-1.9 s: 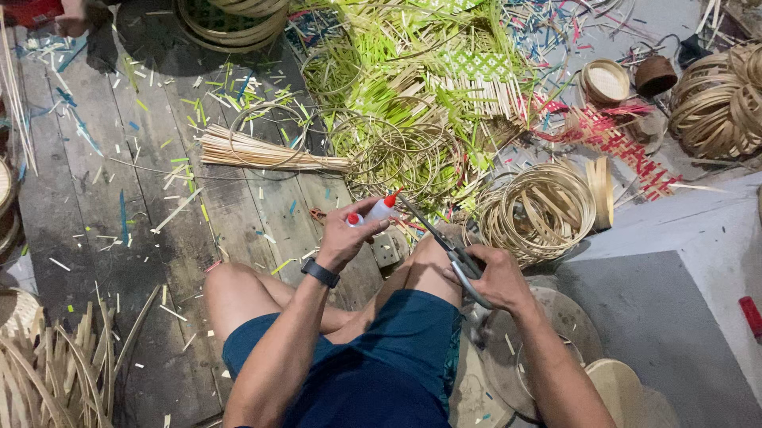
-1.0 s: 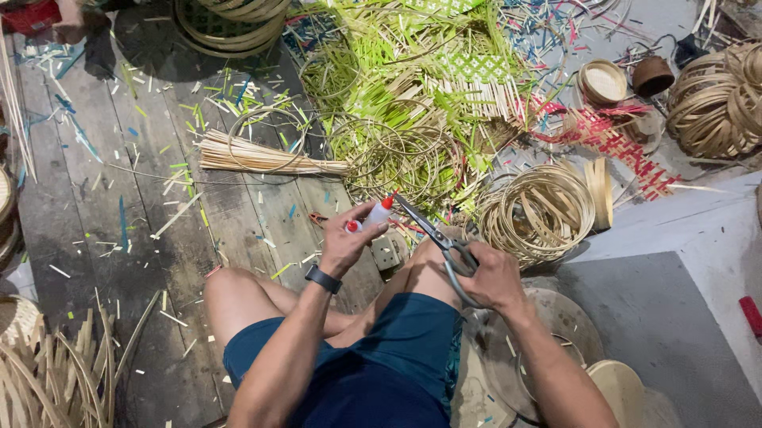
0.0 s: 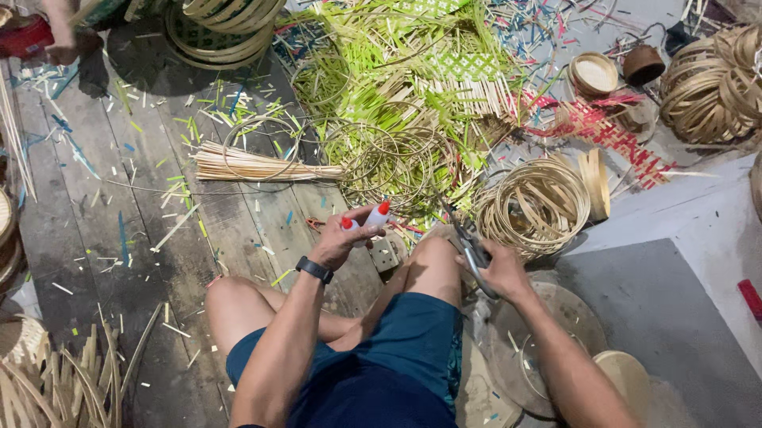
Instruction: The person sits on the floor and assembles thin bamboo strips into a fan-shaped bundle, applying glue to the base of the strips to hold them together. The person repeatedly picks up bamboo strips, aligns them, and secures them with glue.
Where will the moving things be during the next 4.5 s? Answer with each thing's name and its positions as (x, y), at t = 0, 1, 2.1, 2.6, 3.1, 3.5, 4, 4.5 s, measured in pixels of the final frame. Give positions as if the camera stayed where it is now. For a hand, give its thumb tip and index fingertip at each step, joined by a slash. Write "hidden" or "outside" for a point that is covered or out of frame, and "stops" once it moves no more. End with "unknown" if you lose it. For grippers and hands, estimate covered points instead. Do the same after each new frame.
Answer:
metal scissors: (468, 247) (332, 269) hidden (338, 260) stops
small glue bottle with red cap: (377, 216) (318, 240) (353, 204) (360, 212) (381, 225) (448, 230) (439, 229) (373, 228)
small glue bottle with red cap: (349, 225) (283, 257) hidden (328, 232) (343, 239) (367, 232) (389, 142) (416, 27)
left hand: (375, 228)/(379, 206) (317, 252)/(316, 231) (348, 220)/(342, 203) (360, 222)/(353, 206) (373, 240)/(372, 224) (372, 238)/(367, 237) (442, 238)/(449, 204) (381, 231)/(386, 219)
right hand: (459, 261)/(473, 257) (335, 274)/(344, 271) (339, 224)/(339, 218) (387, 213)/(385, 206) (381, 235)/(388, 237) (446, 242)/(456, 246) (441, 241)/(448, 242) (411, 231)/(413, 224)

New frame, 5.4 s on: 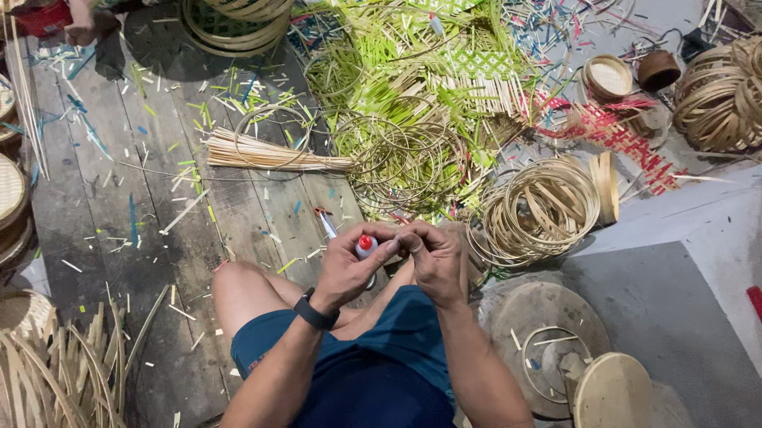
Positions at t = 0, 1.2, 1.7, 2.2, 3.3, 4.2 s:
left hand: (392, 247)/(393, 237) (382, 241)/(380, 238) (382, 239)/(382, 235) (387, 243)/(383, 230) (378, 252)/(380, 230) (372, 253)/(377, 235)
right hand: (404, 236)/(399, 240) (408, 230)/(414, 240) (398, 234)/(410, 234) (396, 229)/(392, 222) (367, 242)/(368, 237) (366, 242)/(366, 240)

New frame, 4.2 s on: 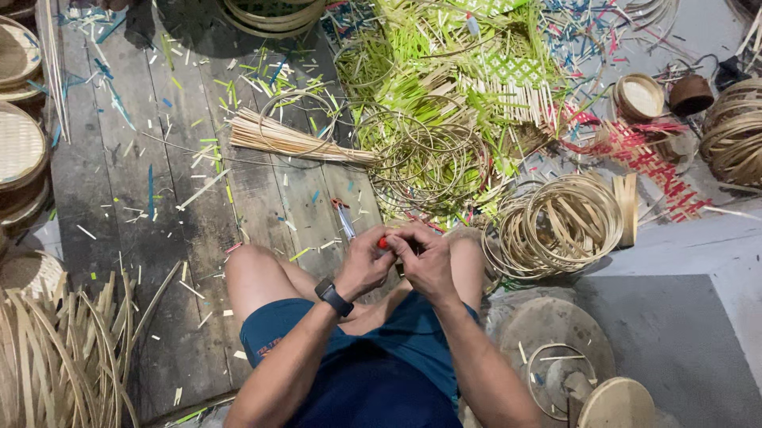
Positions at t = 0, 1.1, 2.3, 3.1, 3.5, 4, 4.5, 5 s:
small glue bottle with red cap: (383, 245) (371, 224) (356, 220) stops
bundle of bamboo strip rings: (429, 156) (429, 156) (423, 118) (346, 41) (300, 110) (391, 148) (411, 166) (417, 171)
left hand: (393, 250)/(400, 232) (363, 238)/(347, 204) (314, 251)/(272, 208) (310, 244)/(272, 208) (317, 252)/(275, 209) (288, 219)/(279, 194) (289, 220)/(277, 197) (289, 202)/(283, 183)
right hand: (390, 240)/(390, 237) (371, 232)/(372, 214) (412, 113)/(413, 112) (346, 91)/(338, 85) (322, 146)/(314, 138) (405, 178)/(401, 168) (413, 207)/(410, 191) (428, 207)/(426, 201)

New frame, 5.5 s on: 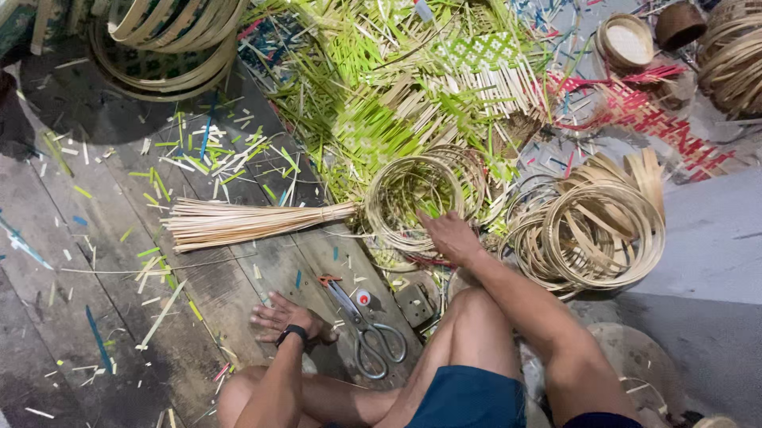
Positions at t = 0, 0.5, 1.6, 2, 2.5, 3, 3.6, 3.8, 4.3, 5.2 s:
bundle of bamboo strip rings: (414, 203) (435, 188) (488, 220) (398, 292) (396, 352) (364, 358) (347, 359) (353, 377) (348, 367) (373, 386)
left hand: (277, 296)/(258, 280) (320, 320)/(264, 295) (423, 291)/(384, 244) (374, 425)/(336, 400) (421, 399)/(416, 387) (379, 396)/(376, 376) (317, 406)/(316, 380) outside/(348, 400) (376, 421)/(370, 394) (362, 423)/(358, 377)
right hand: (440, 234)/(424, 212) (454, 227)/(449, 222) (516, 295)/(495, 281) (454, 357)/(442, 349) outside outside/(435, 423) (456, 310)/(445, 296) (448, 315)/(417, 315) (390, 371)/(382, 363) (416, 349)/(400, 335)

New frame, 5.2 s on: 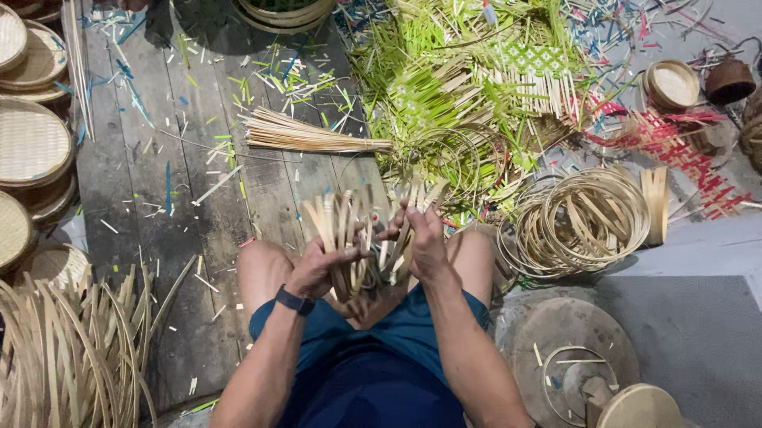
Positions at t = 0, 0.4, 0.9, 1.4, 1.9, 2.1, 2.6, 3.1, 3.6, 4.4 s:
bundle of bamboo strip rings: (369, 232) (354, 215) (365, 210) (365, 219) (353, 206) (365, 205) (429, 155) (431, 191) (420, 194) (371, 201)
left hand: (353, 252)/(360, 228) (357, 226)/(359, 212) (368, 264)/(361, 256) (340, 220)/(348, 212) (356, 235)/(360, 225) (363, 248)/(365, 239) (342, 277)/(351, 265) (243, 220)/(241, 204) (236, 239)/(243, 237) (297, 224)/(307, 213)
right hand: (408, 209)/(400, 203) (365, 239)/(368, 229) (380, 202)/(375, 191) (374, 224)/(370, 217) (386, 217)/(382, 210) (376, 218)/(374, 209) (392, 208)/(391, 191) (430, 223)/(430, 215) (420, 200)/(414, 195) (368, 237)/(370, 229)

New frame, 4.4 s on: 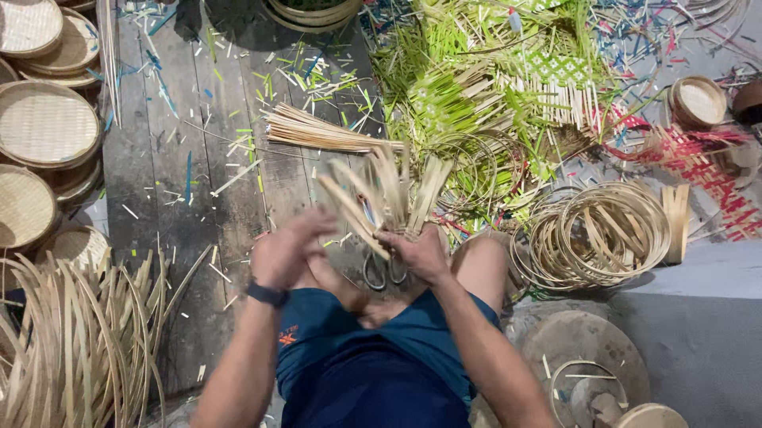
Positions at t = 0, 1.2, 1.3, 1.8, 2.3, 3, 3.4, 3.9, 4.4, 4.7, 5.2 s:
bundle of bamboo strip rings: (387, 202) (360, 220) (363, 220) (362, 217) (354, 215) (341, 211) (333, 206) (337, 198) (352, 198) (353, 201) (357, 203)
left hand: (313, 221)/(324, 210) (363, 262)/(377, 264) (363, 261)/(377, 264) (368, 262)/(373, 262) (362, 259)/(367, 253) (348, 255)/(352, 252) (342, 253)/(346, 251) (357, 250)/(359, 243) (368, 262)/(372, 248) stops
right hand: (382, 237)/(385, 229) (372, 238)/(370, 231) (372, 239)/(371, 231) (373, 234)/(371, 231) (374, 233)/(373, 230) (404, 230)/(413, 219) (388, 228)/(395, 214) (402, 234)/(405, 213) (391, 240)/(389, 222) stops

